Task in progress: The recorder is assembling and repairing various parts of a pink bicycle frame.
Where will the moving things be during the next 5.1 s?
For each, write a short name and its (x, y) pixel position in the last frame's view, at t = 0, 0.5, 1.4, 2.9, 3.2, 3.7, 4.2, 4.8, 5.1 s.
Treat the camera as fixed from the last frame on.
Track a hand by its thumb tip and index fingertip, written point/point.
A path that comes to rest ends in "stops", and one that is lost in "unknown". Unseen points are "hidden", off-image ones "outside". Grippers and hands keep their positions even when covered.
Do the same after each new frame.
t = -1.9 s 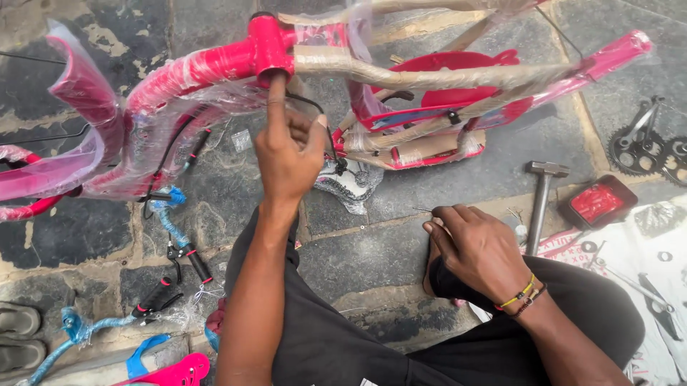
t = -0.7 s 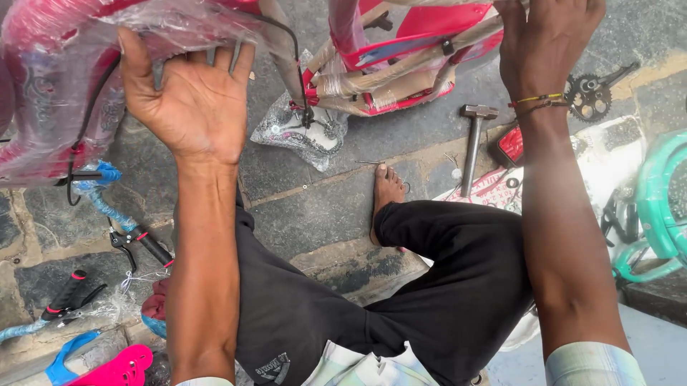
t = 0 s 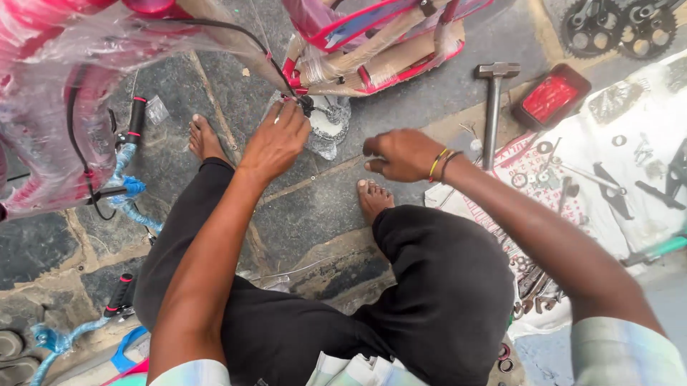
pink bicycle frame: (161, 27) (161, 27) (161, 27) (166, 37) (160, 31) (179, 19) (115, 135) stops
left hand: (296, 132)/(299, 116) (322, 134)/(321, 123) (329, 140)/(333, 119) (122, 160)/(109, 149) (100, 168)/(88, 163) (88, 170)/(79, 159) (117, 172)/(111, 170) (268, 181)/(266, 172) (280, 183)/(275, 169)
right hand: (366, 170)/(368, 157) (333, 171)/(327, 181) (342, 118)/(338, 123) (323, 4)/outside (215, 66)/(208, 51) (212, 66)/(211, 63) (229, 119)/(238, 99) (305, 222)/(307, 227) (302, 171)/(293, 166)

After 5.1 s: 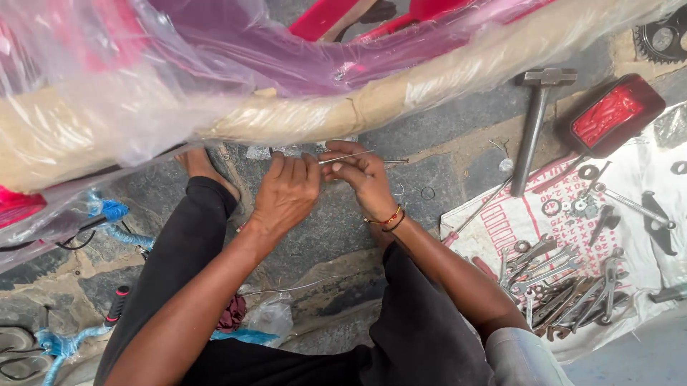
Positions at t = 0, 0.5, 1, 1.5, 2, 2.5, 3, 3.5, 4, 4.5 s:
left hand: (310, 174)/(305, 156) (296, 168)/(290, 164) (297, 164)/(294, 158) (317, 150)/(317, 143) (311, 140)/(312, 128) (358, 170)/(347, 140) (360, 164)/(349, 130) (353, 164)/(342, 137) (351, 156)/(351, 146) (352, 161)/(355, 152)
right hand: (337, 159)/(326, 150) (329, 145)/(317, 142) (337, 150)/(332, 141) (348, 135)/(349, 128) (359, 128)/(359, 123) (375, 117)/(363, 117) (355, 123)/(347, 109) (365, 129)/(364, 125) (370, 125)/(362, 118) (368, 119)/(352, 116)

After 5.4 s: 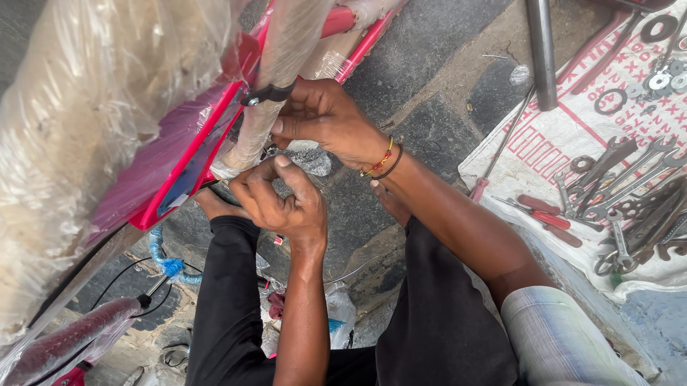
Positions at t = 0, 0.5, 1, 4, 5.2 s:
black bearing cup ring: (658, 29) (658, 29) (658, 29) (686, 20) (424, 115)
left hand: (281, 161)/(279, 165) (283, 152)/(285, 158) (278, 150)/(284, 162) (296, 236)/(290, 231) (417, 162)/(411, 134)
right hand: (275, 128)/(258, 105) (278, 125)/(268, 116) (279, 126)/(265, 111) outside (468, 166)/(474, 150)

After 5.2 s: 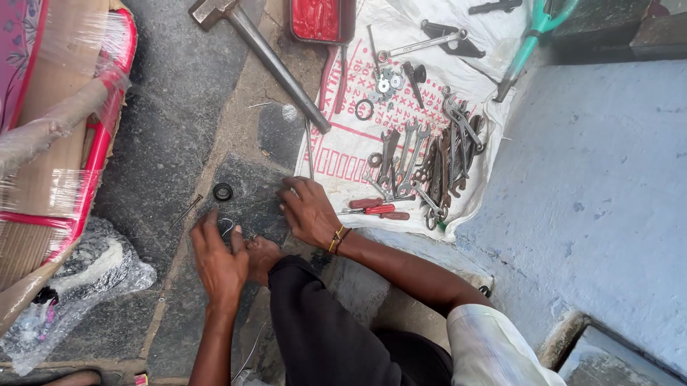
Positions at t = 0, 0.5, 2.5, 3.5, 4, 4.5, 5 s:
steel slip-joint pliers: hidden hidden (384, 158) (287, 363) outside outside outside
thin metal rod: (374, 48) (374, 48) (374, 48) (363, 18) (345, 289) outside hidden
left hand: (236, 230)/(215, 209) (216, 253)/(209, 243) unknown
right hand: (283, 209)/(279, 194) (426, 161)/(433, 153) (403, 196)/(408, 182) (368, 30)/(368, 22) (379, 209)/(377, 201) outside outside

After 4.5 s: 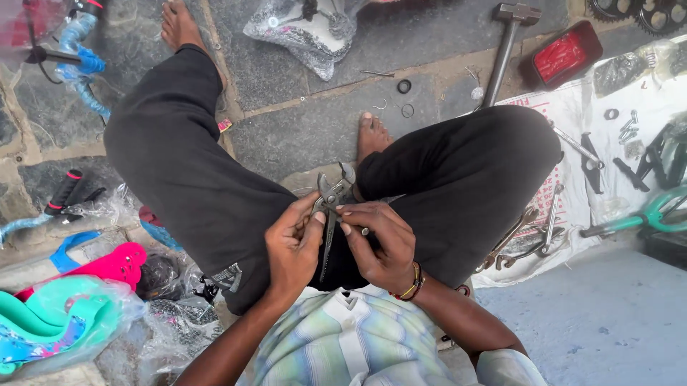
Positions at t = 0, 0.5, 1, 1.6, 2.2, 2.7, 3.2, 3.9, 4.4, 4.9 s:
steel slip-joint pliers: (328, 220) (328, 200) (465, 24) outside outside outside outside outside outside outside
thin metal rod: (363, 229) hidden hidden hidden outside outside outside outside outside outside
left hand: (319, 213)/(318, 192) (315, 203)/(319, 176) (435, 20)/outside unknown
right hand: (346, 224)/(348, 217) (343, 223)/(339, 207) (435, 109)/(436, 102) unknown

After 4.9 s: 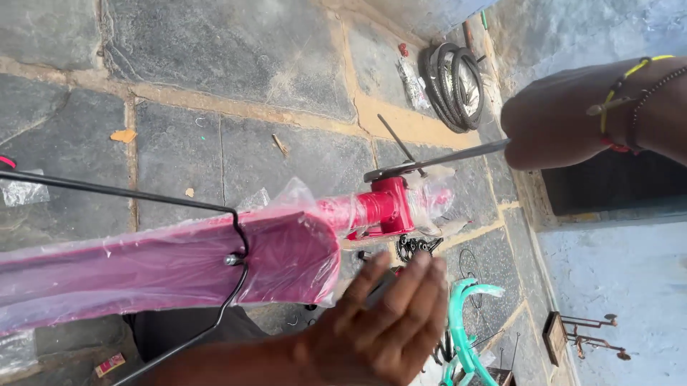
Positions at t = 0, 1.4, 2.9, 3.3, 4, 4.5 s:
pink bicycle frame: (370, 211) (297, 284) (264, 278) (250, 295) stops
steel slip-joint pliers: (440, 160) (388, 231) (313, 236) (300, 263) (297, 294) (310, 296)
thin metal rod: (399, 143) (328, 206) (275, 211) (264, 254) (267, 271) (283, 279)
left hand: (441, 303)/(428, 274) (286, 282)/(229, 262) (168, 280)/(158, 295) (241, 367)/(218, 371) (354, 269)/(359, 278) (344, 254)/(347, 249)
right hand: (540, 135)/(554, 127) (482, 225)/(438, 192) (395, 246)/(368, 232) (384, 266)/(385, 254) (398, 287)/(395, 282) (412, 303)/(403, 295)

